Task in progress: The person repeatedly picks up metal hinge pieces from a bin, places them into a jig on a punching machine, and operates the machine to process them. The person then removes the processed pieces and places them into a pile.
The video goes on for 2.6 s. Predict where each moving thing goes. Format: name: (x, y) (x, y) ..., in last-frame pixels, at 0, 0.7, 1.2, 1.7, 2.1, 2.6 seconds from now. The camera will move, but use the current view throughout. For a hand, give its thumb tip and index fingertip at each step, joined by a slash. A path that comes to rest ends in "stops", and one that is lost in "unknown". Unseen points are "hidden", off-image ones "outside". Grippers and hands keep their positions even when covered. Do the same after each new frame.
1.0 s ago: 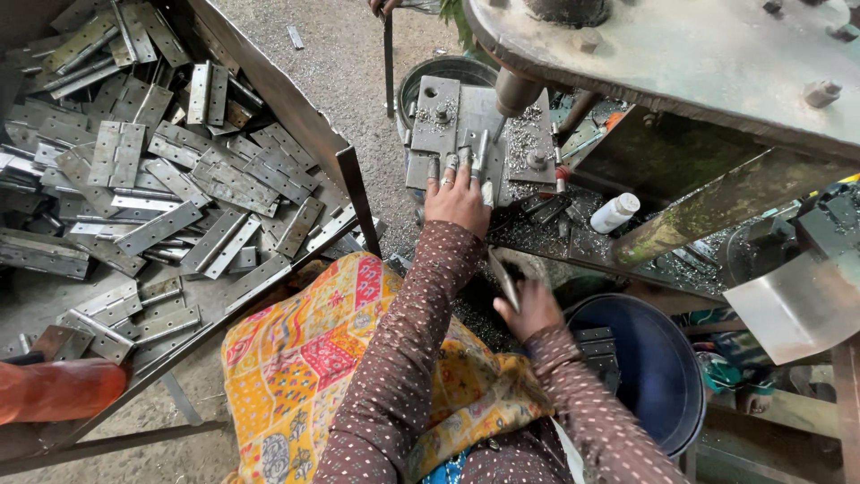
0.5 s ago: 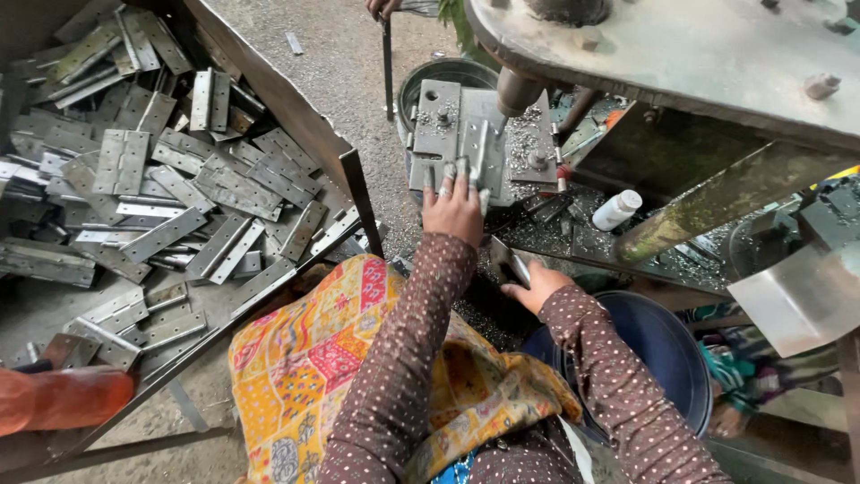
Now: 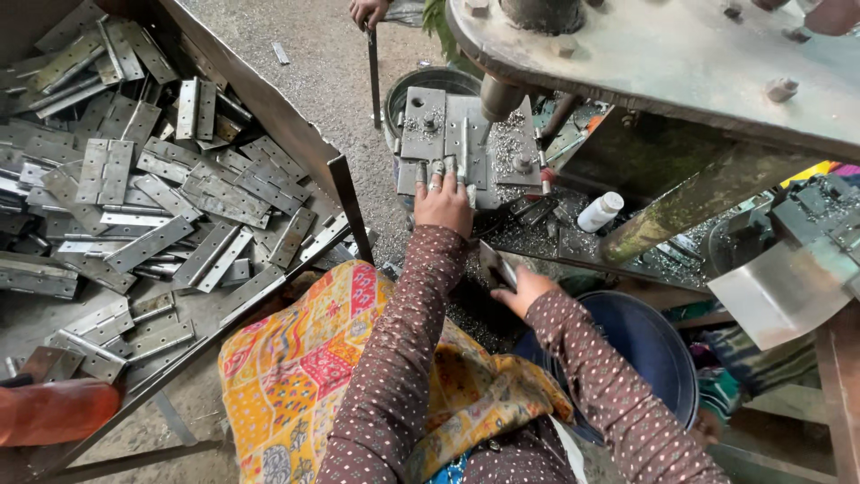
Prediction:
open steel hinge: (465, 148) (474, 150) (470, 143) (475, 136) stops
left hand: (464, 198)/(456, 184) (472, 200)/(468, 185) (469, 188)/(466, 173) (463, 189)/(461, 176) (474, 179)/(472, 164) (477, 180)/(472, 168)

